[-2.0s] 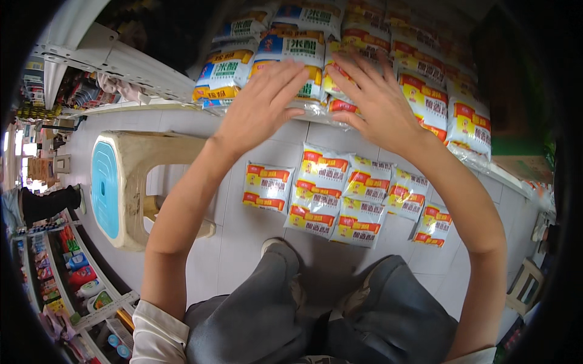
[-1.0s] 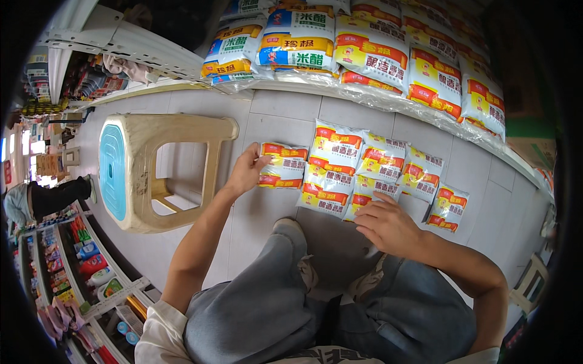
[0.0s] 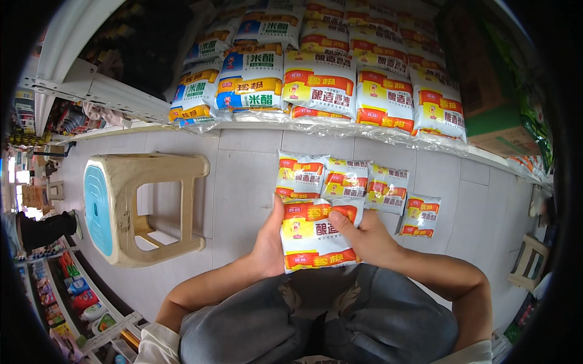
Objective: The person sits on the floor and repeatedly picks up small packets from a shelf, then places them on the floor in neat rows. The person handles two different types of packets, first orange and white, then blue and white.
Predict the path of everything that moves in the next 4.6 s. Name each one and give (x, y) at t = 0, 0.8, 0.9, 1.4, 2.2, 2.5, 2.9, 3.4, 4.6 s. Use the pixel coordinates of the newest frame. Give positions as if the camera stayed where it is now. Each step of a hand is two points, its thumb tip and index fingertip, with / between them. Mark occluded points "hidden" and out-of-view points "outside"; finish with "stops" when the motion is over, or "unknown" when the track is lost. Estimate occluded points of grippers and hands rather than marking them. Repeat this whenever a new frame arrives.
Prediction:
orange and white soy sauce packet: (320, 234) (401, 117) (394, 99) (386, 98) stops
orange and white soy sauce packet: (293, 213) (293, 213) (293, 213) (293, 213) (299, 225) (328, 234) (373, 203) (432, 49) (434, 60)
left hand: (272, 191)/(322, 203) (303, 225)/(343, 213) (304, 227)/(342, 215) (276, 194)/(272, 192) (291, 219)/(290, 220) (304, 224)/(303, 220) (312, 236)/(315, 212) (310, 235)/(317, 217) (303, 215)/(305, 217)
right hand: (335, 215)/(326, 215) (417, 93)/(409, 108) (410, 69)/(402, 87) (419, 88)/(427, 71) (334, 249)/(337, 229) (328, 236)/(324, 221) (391, 172)/(384, 180) (437, 22)/(439, 25) (350, 225)/(356, 228)

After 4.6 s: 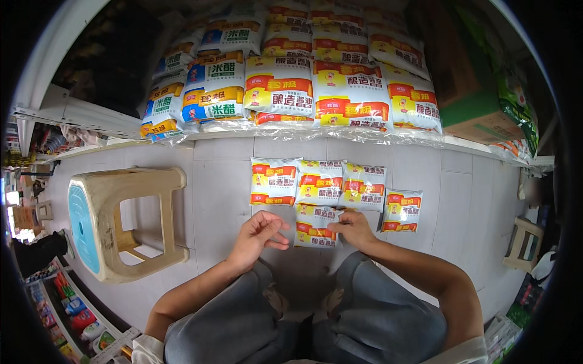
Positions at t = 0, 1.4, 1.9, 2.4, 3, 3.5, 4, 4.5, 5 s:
orange and white soy sauce packet: (316, 226) (335, 193) (291, 26) (279, 37) stops
orange and white soy sauce packet: (274, 181) (274, 181) (274, 181) (274, 181) (273, 183) (281, 208) (343, 183) (338, 36) (343, 43)
left hand: (277, 221)/(280, 222) (283, 236)/(287, 192) (285, 237)/(292, 200) (270, 206)/(268, 190) (260, 178)/(256, 183) (258, 198)/(251, 205) (293, 226)/(296, 224) (289, 233)/(295, 229) (283, 217)/(286, 219)
right hand: (329, 225)/(336, 228) (358, 174)/(348, 167) (313, 4)/(313, 13) (301, 42)/(314, 28) (349, 238)/(352, 230) (320, 231)/(317, 214) (366, 158)/(355, 160) (353, 29)/(358, 30) (380, 185)/(386, 185)

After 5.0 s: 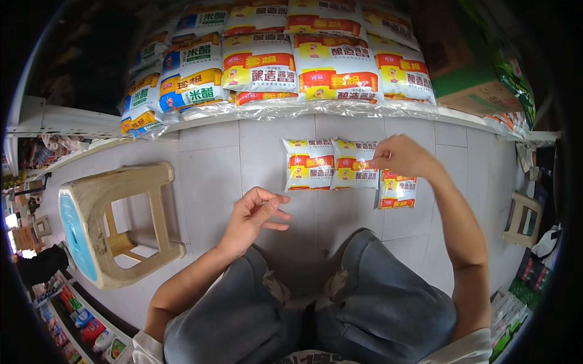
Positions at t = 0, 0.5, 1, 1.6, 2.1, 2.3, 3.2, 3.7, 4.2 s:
orange and white soy sauce packet: (355, 164) (355, 164) (318, 199) (293, 206) (303, 219) (325, 193) outside stops
left hand: (275, 201)/(279, 203) (281, 207)/(285, 210) (291, 209)/(293, 189) (259, 186)/(285, 183) (265, 204)/(293, 191) (281, 227)/(299, 185) (283, 238)/(296, 198) (296, 230)/(310, 203) (290, 223)/(303, 209)
right hand: (375, 162)/(380, 161) (371, 162)/(376, 165) (344, 198)/(359, 197) (327, 172)/(310, 181) (314, 211)/(304, 201) (345, 159)/(334, 160) outside (411, 185)/(419, 181) (409, 179)/(415, 181)

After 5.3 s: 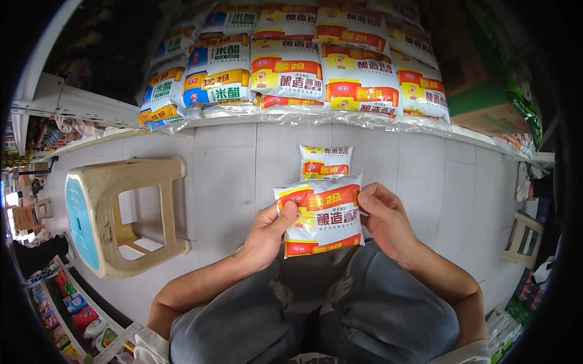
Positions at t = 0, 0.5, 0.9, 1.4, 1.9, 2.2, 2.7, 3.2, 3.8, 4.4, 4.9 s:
orange and white soy sauce packet: (321, 217) (328, 216) (374, 112) outside outside outside stops
orange and white soy sauce packet: (325, 164) (325, 164) (325, 164) (325, 164) (325, 164) (325, 164) (326, 171) (332, 183) (370, 137) outside outside
left hand: (290, 202)/(310, 202) (304, 219)/(313, 203) (303, 227)/(308, 191) (292, 226)/(302, 204) (284, 228)/(295, 213) (293, 211)/(298, 202) (308, 180)/(302, 181) (320, 187)/(312, 193) (312, 206)/(316, 199) (297, 240)/(308, 230) (306, 245)/(313, 236)
right hand: (361, 198)/(361, 200) (342, 217)/(333, 209) (395, 117)/(376, 121) outside outside (345, 34)/(343, 31) (353, 201)/(355, 201) (350, 188)/(349, 188) (392, 113)/(377, 119) outside (366, 2)/outside

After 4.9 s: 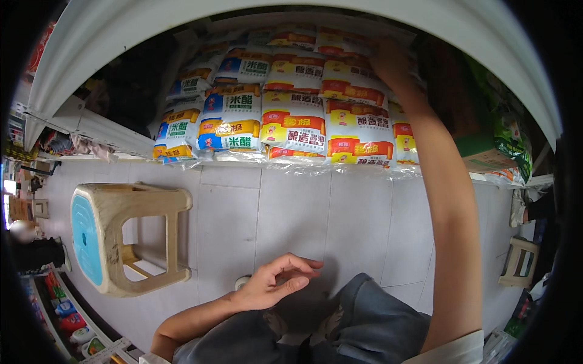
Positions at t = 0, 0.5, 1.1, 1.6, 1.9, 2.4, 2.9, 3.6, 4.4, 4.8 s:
blue and white vinegar packet: (230, 117) (230, 117) (230, 117) (230, 117) (230, 117) (230, 117) (238, 114) (232, 105) (266, 230) (271, 215)
beige plastic stool with blue seat: (127, 238) (127, 238) (127, 238) (121, 236) (111, 232) (105, 229) stops
left hand: (303, 280)/(310, 272) (288, 296)/(288, 284) (212, 277)/(211, 271) (180, 254)/(179, 248) (163, 254)/(161, 247) (230, 258)/(234, 245) (246, 156)/(251, 120) (220, 122)/(225, 99) (252, 296)/(261, 281) (242, 292)/(256, 283)
right hand: (367, 50)/(368, 42) (272, 319)/(271, 312) (301, 352)/(299, 347) (299, 351)/(300, 345) (297, 346)/(298, 341) (354, 296)/(357, 293) (304, 323)/(305, 321) (229, 259)/(240, 242) (276, 222)/(271, 219) (279, 207)/(282, 206)

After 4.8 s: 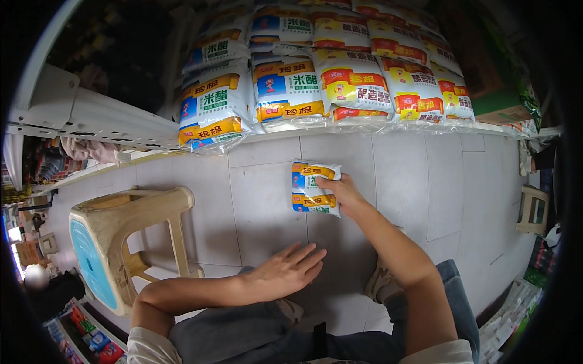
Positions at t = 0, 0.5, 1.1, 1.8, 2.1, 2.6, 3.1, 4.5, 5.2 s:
blue and white vinegar packet: (213, 105) (213, 105) (211, 99) (300, 260) (277, 237) (281, 238) (254, 201) (260, 193) (260, 193)
left hand: (303, 279)/(316, 265) (305, 253)/(316, 234) (230, 131)/(226, 94) (278, 252)/(289, 237) (329, 300)/(339, 281) (270, 229)/(279, 218) (255, 195)/(255, 192) (224, 191)/(222, 191) (241, 215)/(236, 197)
right hand: (319, 179)/(319, 177) (373, 229)/(376, 218) (326, 305)/(323, 285) (333, 219)/(298, 231) (315, 209)/(303, 215) (303, 223)/(296, 226) (307, 239)/(308, 243) (288, 160)/(289, 154) (318, 77)/(312, 57)

